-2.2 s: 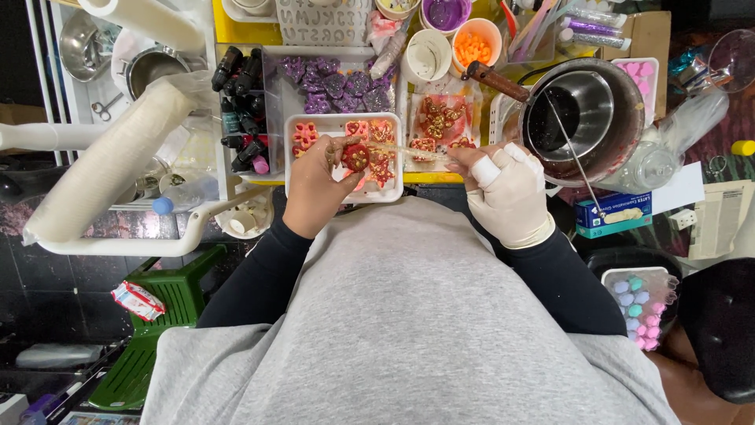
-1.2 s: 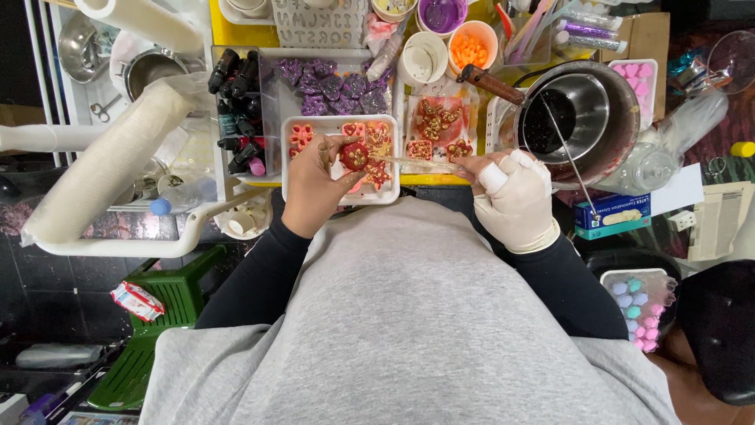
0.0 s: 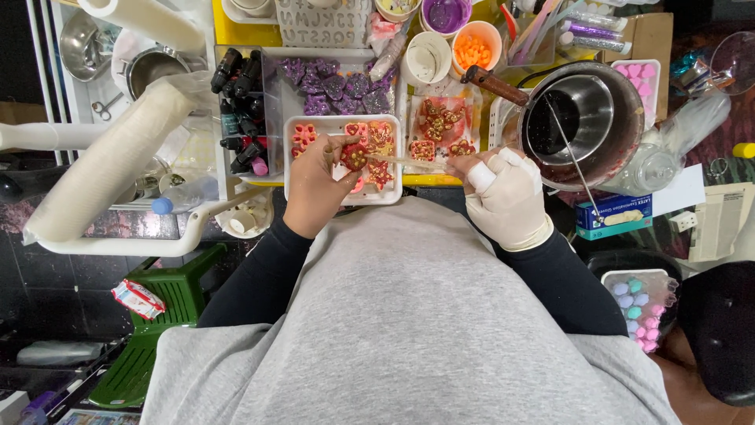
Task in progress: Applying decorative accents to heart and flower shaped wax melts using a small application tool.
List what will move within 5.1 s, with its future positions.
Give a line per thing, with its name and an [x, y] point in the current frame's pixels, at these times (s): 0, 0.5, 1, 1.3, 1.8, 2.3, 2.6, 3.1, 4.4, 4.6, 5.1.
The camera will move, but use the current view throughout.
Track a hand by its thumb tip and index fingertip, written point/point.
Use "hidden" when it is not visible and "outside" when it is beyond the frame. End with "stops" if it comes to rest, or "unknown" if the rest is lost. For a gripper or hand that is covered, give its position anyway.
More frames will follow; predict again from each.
clear thin applicator tool: [420, 164] [419, 164] [419, 168] [420, 160] [425, 146] [415, 160] [410, 168] stops
round red wax melt with gold accents: [354, 156] [351, 156] [348, 153] [352, 152] [351, 154] [344, 154] [348, 153] [354, 154] [332, 172] stops
left hand: [361, 173]/[335, 162] [359, 171]/[344, 155] [360, 168]/[345, 140] [363, 166]/[330, 157] [366, 168]/[327, 165] [359, 165]/[331, 156] [362, 167]/[332, 162] [363, 169]/[336, 158] [337, 186]/[326, 162] [335, 186]/[329, 165] [318, 173]/[305, 159]
right hand: [460, 171]/[454, 162] [461, 173]/[455, 161] [462, 180]/[457, 166] [459, 175]/[460, 163] [457, 167]/[464, 154] [447, 170]/[453, 162] [441, 181]/[444, 170] [440, 186]/[442, 174] [443, 181]/[447, 164] [444, 180]/[448, 163] [441, 181]/[442, 164]

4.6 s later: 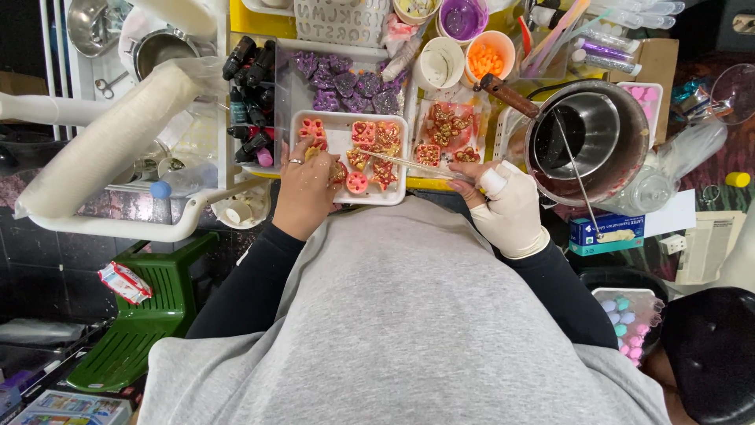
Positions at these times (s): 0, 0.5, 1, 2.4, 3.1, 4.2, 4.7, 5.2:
clear thin applicator tool: [415, 164] [418, 168] [424, 171] [523, 171] [536, 178] [517, 165] [503, 168] [501, 171]
red and gold star wax melt: [314, 150] [314, 150] [328, 160] [494, 167] [539, 154] [501, 149] [491, 144] [488, 142]
left hand: [337, 183]/[333, 162] [322, 169]/[310, 153] [323, 174]/[310, 144] [440, 177]/[417, 169] [451, 166]/[437, 158] [430, 162]/[416, 154] [426, 159]/[409, 151] [422, 158]/[406, 152]
right hand: [450, 185]/[456, 168] [447, 185]/[449, 169] [449, 187]/[451, 171] [577, 184]/[581, 171] [577, 192]/[578, 184] [552, 182]/[554, 167] [538, 189]/[538, 170] [537, 185]/[536, 174]

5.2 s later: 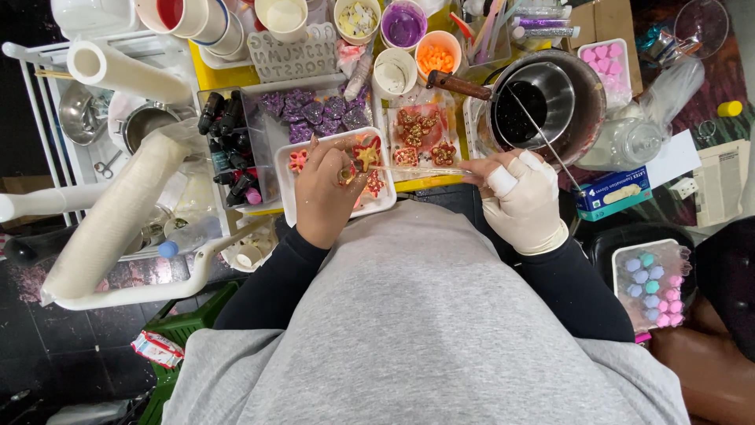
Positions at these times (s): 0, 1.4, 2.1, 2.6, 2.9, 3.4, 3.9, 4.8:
clear thin applicator tool: [434, 170] [433, 148] [431, 163] [418, 168] [418, 169] [413, 172] [413, 173] [410, 179]
red and gold star wax melt: [367, 155] [363, 157] [364, 159] [359, 161] [359, 160] [360, 161] [360, 161] [364, 172]
left hand: [365, 173]/[344, 171] [364, 174]/[328, 174] [364, 176]/[332, 174] [363, 176]/[332, 175] [359, 176]/[334, 171] [359, 180]/[339, 172] [360, 178]/[340, 169] [355, 189]/[351, 179]
right hand: [473, 176]/[465, 165] [471, 161]/[474, 152] [472, 166]/[473, 158] [463, 169]/[453, 162] [464, 174]/[454, 166] [462, 174]/[447, 167] [461, 176]/[443, 164] [451, 172]/[438, 171]

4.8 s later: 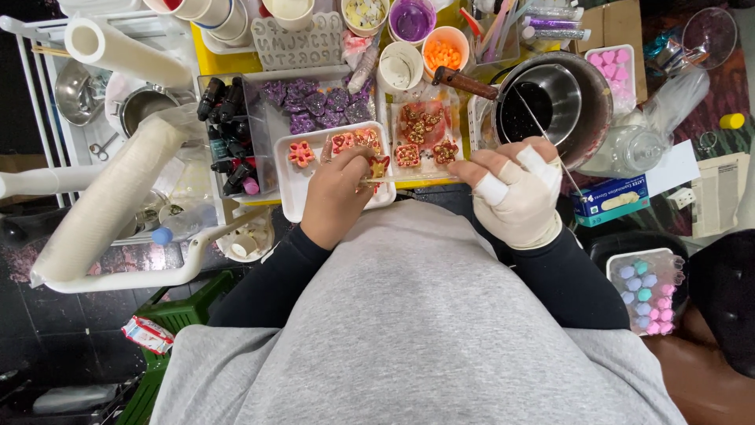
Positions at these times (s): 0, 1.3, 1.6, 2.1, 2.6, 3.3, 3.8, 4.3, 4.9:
clear thin applicator tool: [427, 176] [433, 161] [421, 166] [413, 169] [412, 169] [409, 167] [404, 167] stops
red and gold star wax melt: [377, 168] [363, 159] [360, 158] [356, 163] stops
left hand: [367, 184]/[364, 174] [357, 174]/[343, 170] [352, 174]/[339, 170] [352, 178]/[336, 174] [348, 179]/[332, 176] [347, 183]/[331, 176] [346, 182]/[333, 176] [346, 182]/[330, 176] [352, 183]/[333, 173]
right hand: [468, 171]/[456, 169] [496, 169]/[478, 151] [475, 172]/[462, 160] [467, 173]/[448, 162] [464, 168]/[448, 159] [463, 170]/[442, 160] [453, 170]/[433, 158] [453, 168]/[434, 157] [456, 163]/[438, 153]

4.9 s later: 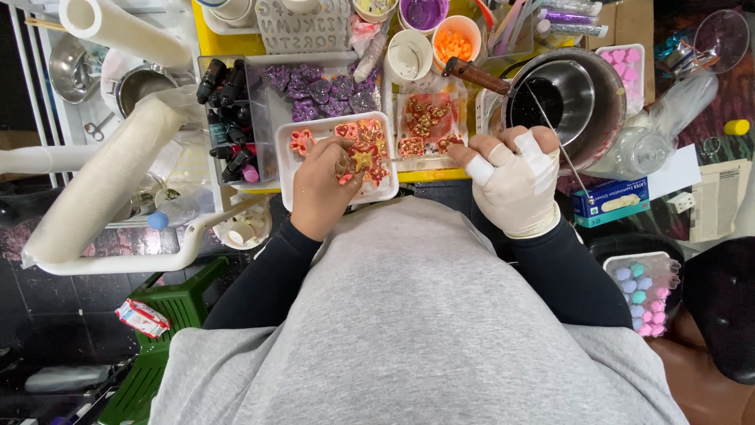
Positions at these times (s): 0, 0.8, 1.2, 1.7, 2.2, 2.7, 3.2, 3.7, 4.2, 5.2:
clear thin applicator tool: [419, 158] [420, 154] [418, 149] [413, 154] [388, 156] [367, 160] [366, 161] [364, 159] [356, 152] [352, 150]
red and gold star wax melt: [362, 161] [367, 162] [367, 159] [361, 158] [331, 163] [324, 163] [320, 161] [315, 160] [301, 153] [301, 152]
left hand: [360, 176]/[342, 165] [363, 174]/[345, 167] [366, 174]/[342, 169] [362, 171]/[343, 162] [326, 178]/[315, 174] [319, 180]/[312, 172] [315, 179]/[308, 172] [309, 177]/[302, 176] [296, 161]/[296, 151] [300, 167]/[292, 156]
right hand: [472, 161]/[454, 149] [476, 160]/[456, 146] [479, 162]/[459, 142] [469, 167]/[455, 147] [432, 164]/[423, 150] [413, 162]/[401, 152] [410, 166]/[402, 154] [411, 162]/[400, 153] [402, 157]/[392, 147] [393, 152]/[386, 147]

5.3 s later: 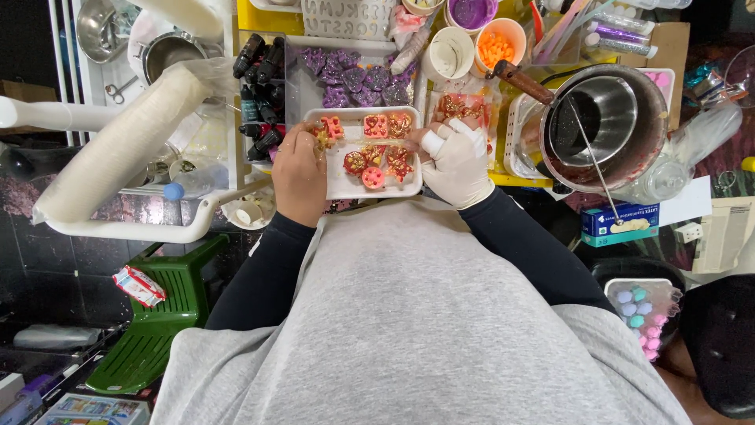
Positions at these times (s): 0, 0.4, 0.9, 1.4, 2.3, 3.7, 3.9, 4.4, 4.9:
clear thin applicator tool: [375, 142] [378, 143] [379, 138] [408, 113] [428, 141] [442, 169] [440, 165] [425, 169] [417, 170]
red and gold star wax melt: [322, 139] [323, 140] [327, 140] [339, 136] [337, 172] [325, 147] stops
left hand: [316, 154]/[311, 142] [317, 154]/[314, 144] [317, 153]/[314, 143] [342, 150]/[314, 153] [336, 187]/[324, 165] [382, 166]/[377, 158] [381, 166]/[373, 158] [377, 167]/[369, 164] [380, 171]/[372, 170]
right hand: [413, 149]/[411, 142] [415, 150]/[414, 142] [413, 149]/[411, 139] [442, 148]/[445, 132] [459, 159]/[466, 149] [497, 174]/[499, 166] [497, 169]/[494, 161] [476, 174]/[469, 163] [471, 175]/[454, 162]

